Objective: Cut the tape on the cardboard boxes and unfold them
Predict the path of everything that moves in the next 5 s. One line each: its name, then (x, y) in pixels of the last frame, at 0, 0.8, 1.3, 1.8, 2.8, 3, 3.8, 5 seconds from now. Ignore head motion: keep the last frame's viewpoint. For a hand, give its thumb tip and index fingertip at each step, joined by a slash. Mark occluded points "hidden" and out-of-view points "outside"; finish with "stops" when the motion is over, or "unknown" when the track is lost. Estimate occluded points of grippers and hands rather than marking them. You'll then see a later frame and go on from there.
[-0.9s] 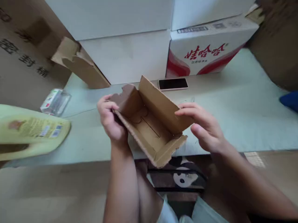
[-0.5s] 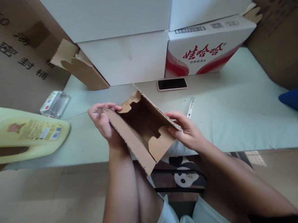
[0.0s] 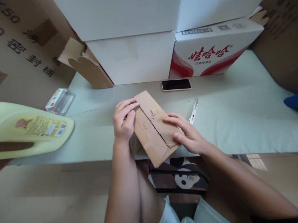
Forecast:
small brown cardboard box with handwriting: (153, 128) (154, 127) (149, 125) (156, 98) (156, 120) (158, 120) (163, 115) (165, 117)
white utility knife: (194, 111) (194, 111) (194, 111) (194, 111) (195, 109) (195, 109) (247, 143) (247, 146)
left hand: (133, 109)/(141, 105) (132, 110)/(135, 100) (120, 105)/(128, 103) (131, 104)/(146, 113) (128, 108)/(129, 101) (131, 106)/(130, 100) (137, 104)/(135, 100) (140, 105)/(137, 101)
right hand: (172, 135)/(162, 120) (174, 135)/(164, 126) (179, 120)/(168, 114) (178, 130)/(176, 103) (188, 110)/(185, 106) (189, 117)/(190, 116) (228, 143)/(235, 142) (230, 135)/(230, 149)

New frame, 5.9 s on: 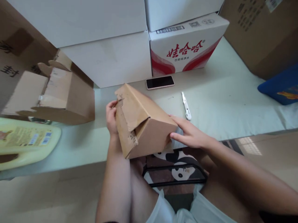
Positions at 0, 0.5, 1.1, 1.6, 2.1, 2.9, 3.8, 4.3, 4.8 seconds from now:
small brown cardboard box with handwriting: (142, 123) (154, 102) (162, 102) (164, 111) (143, 94) hidden hidden hidden hidden
small brown cardboard box with dotted print: (57, 97) (57, 97) (57, 97) (57, 97) (57, 97) (57, 97) (41, 110) (52, 111) (140, 117)
right hand: (170, 133)/(162, 119) (177, 119)/(189, 94) (177, 116)/(183, 104) (198, 107)/(191, 111) (189, 107)/(187, 104) unknown

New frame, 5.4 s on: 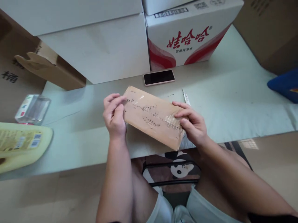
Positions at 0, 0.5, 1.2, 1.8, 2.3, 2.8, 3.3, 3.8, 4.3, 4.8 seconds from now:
small brown cardboard box with dotted print: (153, 118) (135, 110) (152, 102) (140, 125) (140, 126) (142, 125) (142, 125) (142, 125) (141, 124) (141, 114)
white utility knife: (187, 99) (187, 99) (187, 99) (187, 99) (187, 99) (187, 99) (187, 102) (175, 106) (175, 112) hidden
right hand: (181, 120)/(175, 118) (170, 121)/(158, 118) (178, 123)/(169, 108) (170, 130)/(160, 126) (170, 127)/(161, 124) (168, 122)/(168, 113) (179, 115)/(180, 113) (181, 116)/(177, 113) (186, 119)/(181, 115) (215, 164)/(209, 146)

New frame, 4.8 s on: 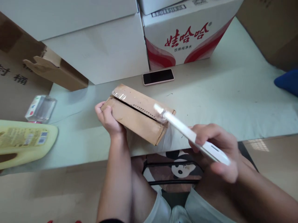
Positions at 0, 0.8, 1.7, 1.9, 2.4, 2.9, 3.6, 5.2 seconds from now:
small brown cardboard box with dotted print: (138, 114) (138, 114) (139, 114) (137, 117) (139, 119) (142, 103) (145, 107) (145, 118)
white utility knife: (192, 135) (188, 146) (218, 122) (187, 104) (181, 99) stops
left hand: (108, 106)/(105, 106) (108, 104)/(107, 106) (111, 107)/(107, 105) (109, 108)/(104, 106) (106, 108)/(106, 107) (99, 106)/(115, 104) (110, 105)/(114, 110) unknown
right hand: (202, 166)/(198, 147) (186, 155)/(181, 155) (204, 144)/(194, 133) (185, 115)/(180, 110) (167, 135)/(160, 117) (170, 129)/(186, 100) (170, 124)/(172, 110) (183, 110)/(187, 103)

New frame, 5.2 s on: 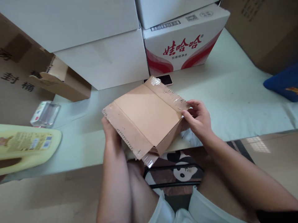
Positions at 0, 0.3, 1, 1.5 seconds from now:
small brown cardboard box with dotted print: (147, 120) (139, 113) (140, 109) (139, 108)
right hand: (182, 111)/(185, 105) (181, 113)/(184, 104) (172, 121)/(170, 112) (172, 121)/(170, 112)

